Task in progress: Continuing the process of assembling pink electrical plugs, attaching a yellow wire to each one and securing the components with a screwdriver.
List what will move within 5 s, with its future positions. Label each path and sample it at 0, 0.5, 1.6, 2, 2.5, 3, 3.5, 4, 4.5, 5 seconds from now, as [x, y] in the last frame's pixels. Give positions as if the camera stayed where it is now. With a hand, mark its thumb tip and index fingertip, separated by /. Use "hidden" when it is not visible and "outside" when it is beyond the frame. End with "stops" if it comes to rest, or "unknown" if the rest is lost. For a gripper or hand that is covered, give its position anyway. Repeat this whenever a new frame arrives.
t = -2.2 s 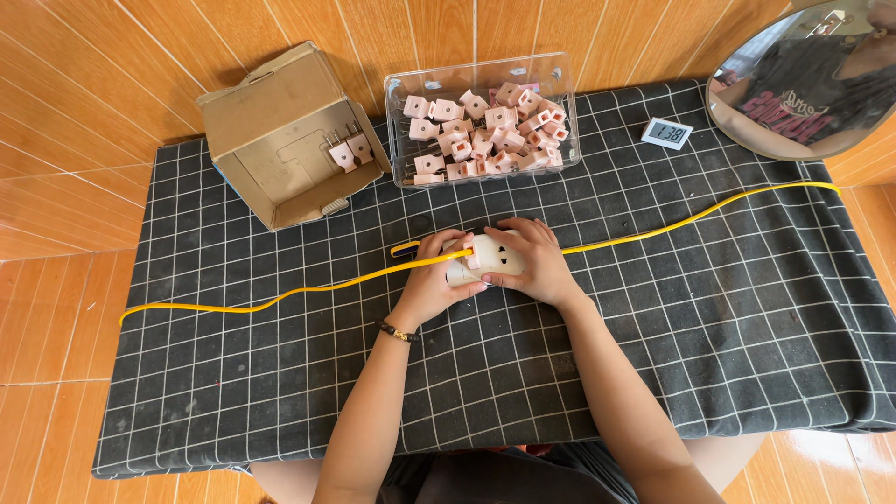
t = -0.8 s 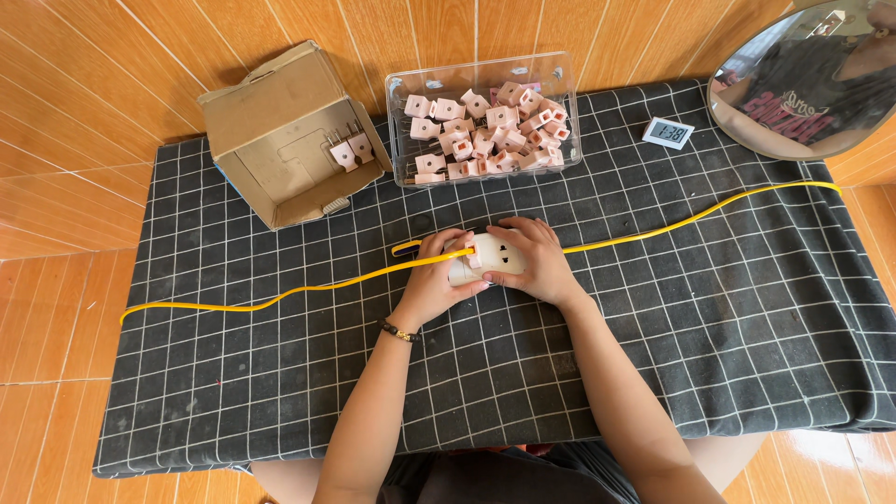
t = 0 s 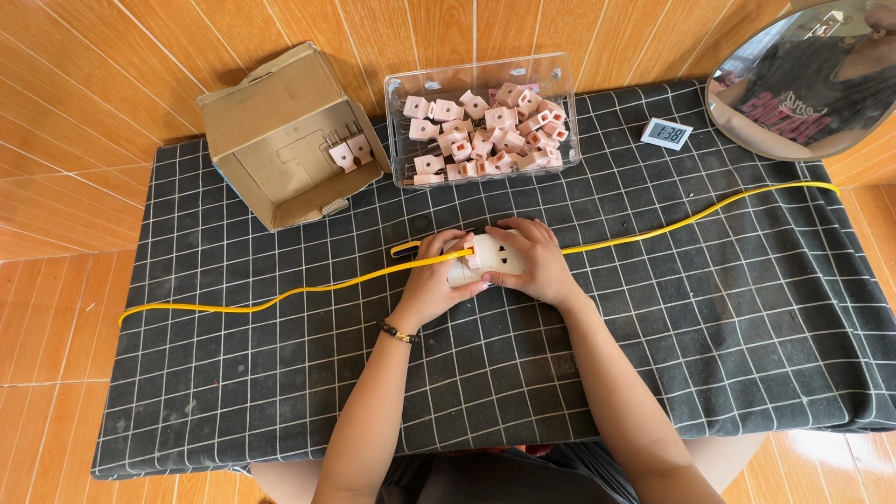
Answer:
right hand: [483, 281]/[489, 227] [483, 281]/[489, 228] [483, 279]/[494, 215] [482, 279]/[493, 214] [482, 279]/[493, 217] [481, 280]/[500, 206] [480, 279]/[494, 210] stops

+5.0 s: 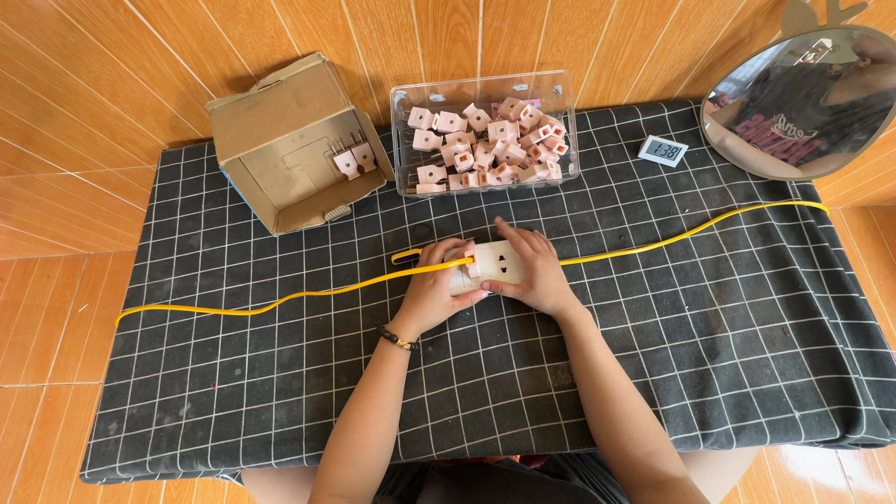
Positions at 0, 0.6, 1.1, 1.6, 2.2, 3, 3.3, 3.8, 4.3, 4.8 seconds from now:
pink plug with yellow wire: [472, 262] [472, 263] [472, 263] [470, 263] [472, 264] [471, 263] [474, 261] [507, 258] stops
left hand: [484, 294]/[470, 234] [483, 295]/[468, 235] [482, 294]/[471, 239] [483, 293]/[470, 236] [484, 292]/[462, 229] [483, 292]/[471, 235] [478, 266]/[480, 241] [516, 263]/[513, 240] [481, 293]/[468, 233] [482, 296]/[472, 240]

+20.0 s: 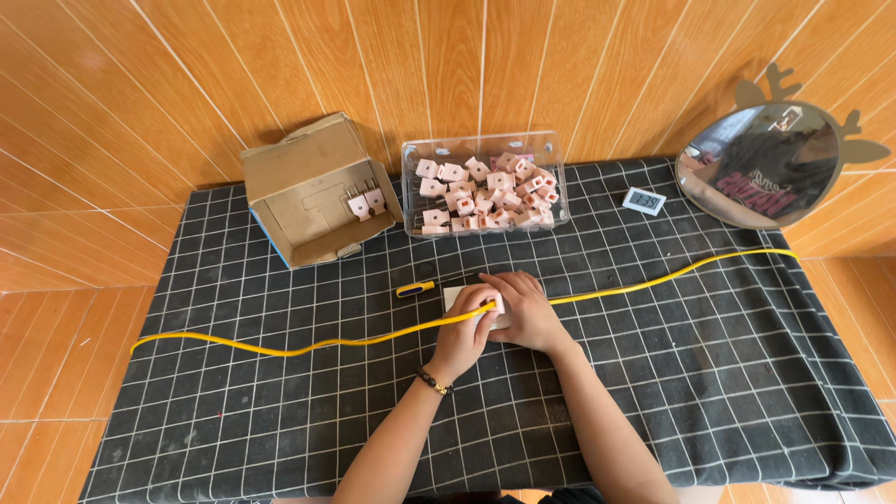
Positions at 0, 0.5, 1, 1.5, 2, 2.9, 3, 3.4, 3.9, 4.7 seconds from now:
white power socket block with yellow cord: [483, 307] [538, 276] [600, 259] [607, 264] stops
pink plug with yellow wire: [497, 304] [476, 284] [493, 271] [499, 278] [512, 277] [519, 277] [518, 276] [516, 277] [513, 282] [519, 274]
yellow and black screwdriver: [421, 287] [421, 287] [421, 287] [421, 287] [421, 287] [448, 289] stops
left hand: [494, 308]/[494, 291] [473, 295]/[470, 272] [460, 286]/[477, 274] [472, 293]/[489, 284] [501, 317]/[511, 304] [451, 297]/[452, 281] [459, 304]/[460, 288] [457, 301]/[462, 290] [453, 297]/[463, 287] [450, 293]/[454, 286]
right hand: [486, 339]/[484, 276] [530, 304]/[554, 245] [575, 269]/[630, 248] [541, 257]/[545, 259] [522, 266]/[505, 268] [534, 262]/[504, 257] [533, 262]/[504, 257] [530, 263]/[502, 258] [515, 272]/[506, 265] [533, 262]/[507, 256]

